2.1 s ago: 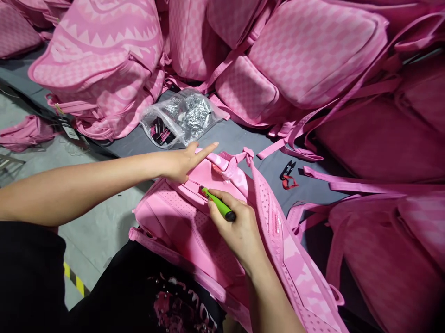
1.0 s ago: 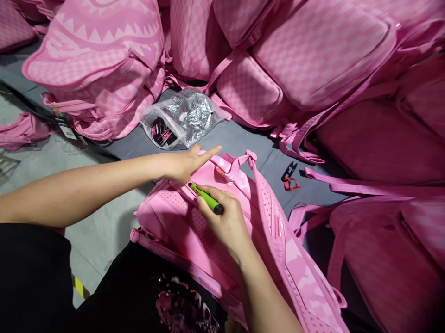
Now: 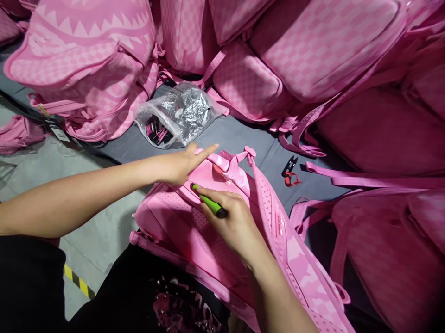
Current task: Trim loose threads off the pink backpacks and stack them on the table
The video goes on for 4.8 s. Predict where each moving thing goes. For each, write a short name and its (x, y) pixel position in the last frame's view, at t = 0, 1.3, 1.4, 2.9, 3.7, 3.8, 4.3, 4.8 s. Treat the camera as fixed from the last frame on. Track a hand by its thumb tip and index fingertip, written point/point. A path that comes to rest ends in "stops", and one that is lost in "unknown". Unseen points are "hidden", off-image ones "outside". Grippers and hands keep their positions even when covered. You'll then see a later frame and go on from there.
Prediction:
green thread burner pen: (211, 203) (213, 201) (204, 198) (213, 203) (300, 234) (309, 234) (308, 247) (265, 230)
pink patterned backpack: (226, 240) (227, 240) (223, 241) (214, 238) stops
left hand: (184, 178)/(218, 144) (184, 180)/(217, 146) (184, 180)/(216, 146) (173, 130)/(173, 129) (177, 145)/(180, 132) (176, 148)/(182, 131) (174, 135)/(181, 136) (209, 170)/(204, 169)
right hand: (201, 202)/(191, 189) (200, 199)/(191, 189) (199, 199)/(190, 188) (203, 203)/(197, 192) (268, 202)/(257, 196) (273, 198)/(261, 191) (267, 211)/(255, 204) (222, 199)/(224, 182)

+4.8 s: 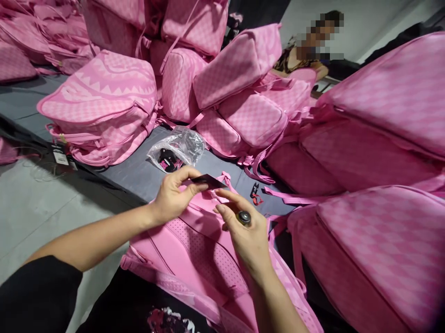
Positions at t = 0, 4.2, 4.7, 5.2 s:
green thread burner pen: (242, 217) hidden (256, 219) (269, 266)
pink patterned backpack: (102, 94) (103, 101) (89, 27) (204, 236)
left hand: (210, 181)/(205, 183) (118, 116)/(116, 116) unknown

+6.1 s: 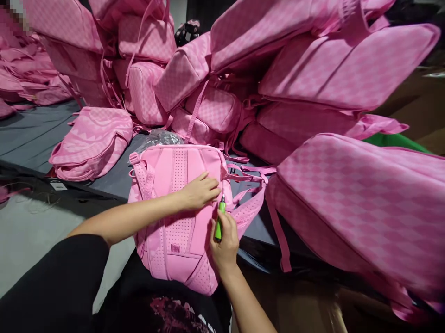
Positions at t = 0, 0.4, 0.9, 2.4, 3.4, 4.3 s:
green thread burner pen: (220, 220) (220, 222) (227, 215) (230, 203) (231, 201) (266, 254)
pink patterned backpack: (179, 213) (180, 204) (180, 199) (178, 191) (177, 191) (157, 195)
left hand: (217, 198)/(217, 191) (214, 188)/(203, 181) (208, 202)/(205, 191) (205, 195)/(202, 199) (205, 193)/(202, 197) (205, 226)/(188, 221)
right hand: (215, 221)/(219, 208) (214, 224)/(220, 214) (218, 217)/(226, 203) (218, 196)/(217, 199) (219, 195)/(218, 198) (232, 240)/(241, 223)

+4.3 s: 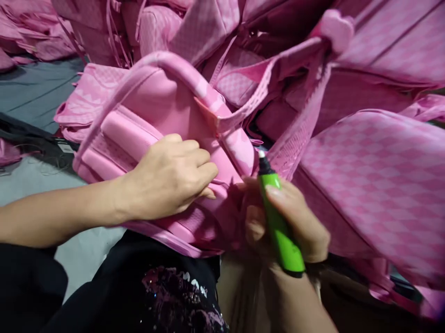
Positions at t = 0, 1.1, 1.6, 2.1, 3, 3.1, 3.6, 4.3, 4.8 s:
green thread burner pen: (280, 217) (215, 185) (210, 177) (212, 178) (205, 177) (206, 178) (207, 177) (201, 175) (195, 174)
pink patterned backpack: (167, 153) (197, 204) (196, 201) (196, 200) (192, 199) (192, 199) (193, 199) (196, 199) (200, 203)
left hand: (215, 188)/(197, 184) (193, 175)/(212, 141) (198, 167)/(209, 141) (196, 164)/(208, 143) (195, 161)/(206, 145) (195, 162)/(206, 145) (195, 162)/(206, 145) (193, 162)/(207, 145) (177, 168)/(201, 138)
right hand: (241, 206)/(258, 185) (204, 186)/(203, 175) (203, 177)/(197, 176) (206, 180)/(200, 173) (201, 178)/(196, 175) (201, 178)/(196, 176) (201, 178)/(196, 174) (198, 176)/(192, 171) (190, 173)/(184, 168)

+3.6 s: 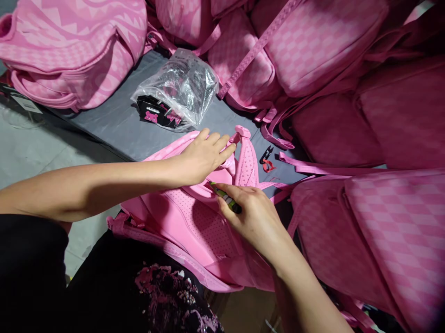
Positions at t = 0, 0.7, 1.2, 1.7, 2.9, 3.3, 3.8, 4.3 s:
green thread burner pen: (226, 198) (219, 194) (211, 192) (211, 191) (195, 183) (198, 182) (199, 185) (196, 184)
pink patterned backpack: (200, 217) (204, 220) (212, 230) (220, 227) (211, 222) stops
left hand: (211, 167)/(232, 146) (208, 167)/(233, 146) (185, 170)/(228, 135) (177, 161)/(223, 137) (178, 160)/(213, 127) stops
right hand: (217, 197)/(210, 187) (214, 196)/(206, 184) (205, 191)/(196, 179) (207, 192)/(197, 178) (194, 185)/(185, 170) stops

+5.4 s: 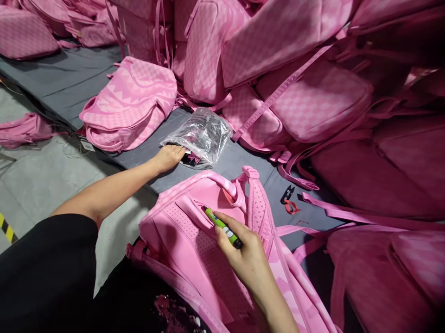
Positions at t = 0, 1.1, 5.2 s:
green thread burner pen: (222, 228) (281, 257) hidden
pink patterned backpack: (219, 254) (223, 277) hidden
pink patterned backpack: (130, 105) (130, 105) (72, 35)
left hand: (182, 154)/(185, 154) (197, 220)/(195, 182) (8, 35)/(25, 59)
right hand: (216, 226)/(210, 212) (261, 237)/(249, 233) (251, 254)/(244, 233)

